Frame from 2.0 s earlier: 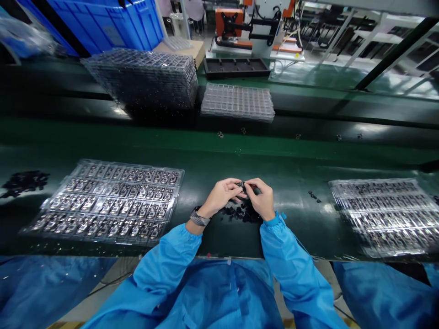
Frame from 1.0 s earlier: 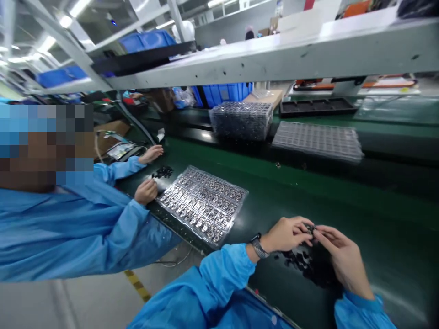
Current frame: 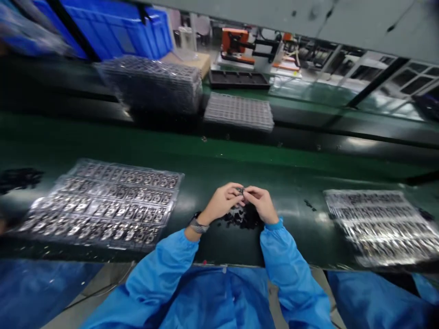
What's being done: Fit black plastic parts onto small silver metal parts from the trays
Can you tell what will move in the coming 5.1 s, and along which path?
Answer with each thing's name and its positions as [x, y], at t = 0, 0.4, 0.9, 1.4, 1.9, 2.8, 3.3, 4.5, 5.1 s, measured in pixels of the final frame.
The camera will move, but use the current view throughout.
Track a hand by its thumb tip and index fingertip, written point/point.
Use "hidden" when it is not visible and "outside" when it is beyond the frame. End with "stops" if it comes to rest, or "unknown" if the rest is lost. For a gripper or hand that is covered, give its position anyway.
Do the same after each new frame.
small silver metal part: [241, 191] [244, 191] [243, 195] [136, 194] [117, 180] hidden hidden hidden hidden
small black plastic part: hidden hidden hidden hidden hidden [238, 204] [249, 197] [248, 191] [247, 192]
left hand: [247, 197]/[244, 188] [247, 198]/[245, 189] [247, 200]/[248, 191] [146, 194]/[136, 191] [127, 175]/[121, 177] [186, 143]/[184, 144] [208, 134]/[203, 132] [246, 193]/[244, 189] [248, 196]/[245, 190]
right hand: [244, 192]/[244, 196] [248, 190]/[246, 195] [245, 192]/[246, 196] [247, 191]/[245, 191] [244, 193]/[242, 194] [241, 208]/[239, 208] [250, 198]/[249, 198] [249, 191]/[251, 193] [248, 192]/[250, 193]

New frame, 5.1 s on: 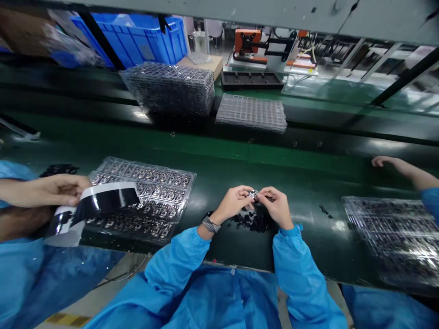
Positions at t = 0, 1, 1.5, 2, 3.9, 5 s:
small silver metal part: [252, 195] [244, 190] [236, 184] [234, 180] [242, 178] [241, 181]
white backing strip with black film: [103, 199] [103, 199] [103, 199] [103, 199] outside hidden
left hand: [258, 198]/[254, 192] [244, 193]/[247, 191] [233, 187]/[240, 185] [237, 182]/[234, 182] [242, 183]/[241, 182] [246, 187]/[242, 183]
right hand: [257, 194]/[259, 195] [244, 192]/[252, 192] [234, 186]/[243, 187] [155, 181]/[165, 176] outside outside

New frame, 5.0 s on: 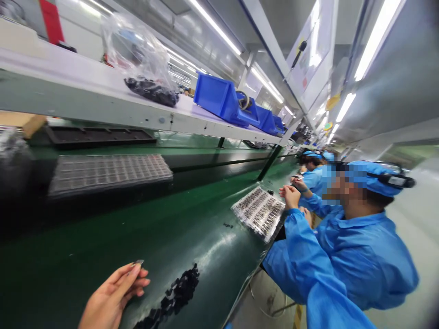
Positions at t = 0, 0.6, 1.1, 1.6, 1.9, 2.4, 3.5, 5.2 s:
small silver metal part: [139, 262] [140, 271] [139, 269] [144, 266] [147, 264] [145, 276] hidden hidden
left hand: [147, 266]/[142, 264] [142, 273]/[140, 270] [140, 271]/[141, 269] [145, 270]/[140, 270] [147, 268]/[147, 267] [151, 278]/[154, 267] unknown
right hand: [279, 184]/[281, 187] [144, 268]/[146, 265] [145, 271]/[145, 272] [150, 266]/[147, 272] [149, 268]/[150, 271] [148, 270]/[148, 272] [165, 254]/[165, 256] [165, 268]/[169, 257]

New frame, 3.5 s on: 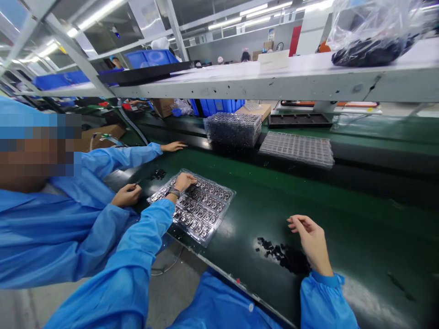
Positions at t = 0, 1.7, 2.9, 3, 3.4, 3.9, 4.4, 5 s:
small silver metal part: hidden hidden hidden [279, 209] [279, 211] [279, 212] [280, 213] [285, 218]
small black plastic part: hidden [293, 223] [299, 217] [298, 215] [298, 215] [298, 217] [299, 218] [289, 217]
right hand: [292, 217]/[291, 219] [288, 225]/[293, 222] [299, 218]/[300, 216] [298, 218]/[300, 217] [301, 217]/[300, 215] [299, 217]/[300, 218] [302, 216]/[303, 219] [289, 217]/[290, 221]

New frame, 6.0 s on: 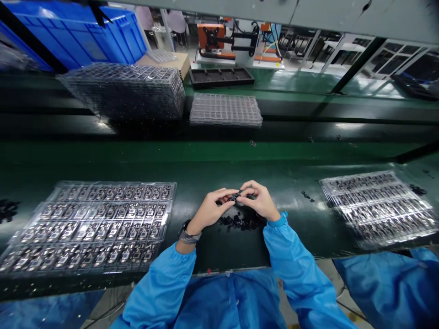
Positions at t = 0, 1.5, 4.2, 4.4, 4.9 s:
small silver metal part: [235, 196] [78, 221] hidden hidden hidden
left hand: [235, 202]/[240, 193] [53, 205]/[51, 214] [140, 125]/[139, 129] [143, 133]/[141, 135] [137, 132]/[134, 133]
right hand: [237, 198]/[241, 191] [241, 190]/[242, 193] [242, 214]/[243, 213] [242, 213]/[243, 213] [249, 208]/[247, 212]

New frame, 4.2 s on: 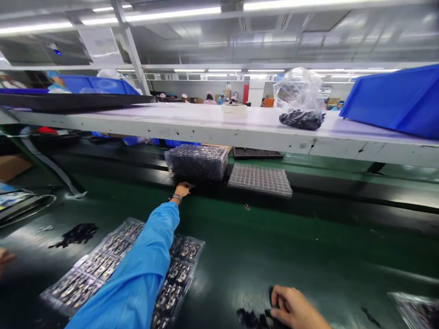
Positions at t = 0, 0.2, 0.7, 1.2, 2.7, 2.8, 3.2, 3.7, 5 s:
small silver metal part: [191, 186] [192, 186] [196, 187] [252, 241] [268, 274] [268, 274] [270, 277] [269, 278] [273, 276]
small black plastic part: [271, 294] [271, 291] [274, 288] [267, 295] [272, 275] [272, 275] [273, 277] [272, 275] [276, 273]
left hand: [195, 182]/[193, 184] [195, 187]/[192, 188] [197, 190]/[195, 190] [254, 244]/[249, 243] [271, 274]/[265, 275] [271, 275]/[265, 276] [273, 278]/[267, 279] [272, 279]/[267, 281] [274, 286]/[273, 275]
right hand: [272, 310]/[273, 308] [272, 307]/[274, 308] [283, 303]/[280, 308] [268, 311]/[268, 308] [276, 281]/[272, 261] [276, 281]/[271, 261] [277, 280]/[271, 264] [277, 280]/[270, 269] [276, 276]/[275, 279]

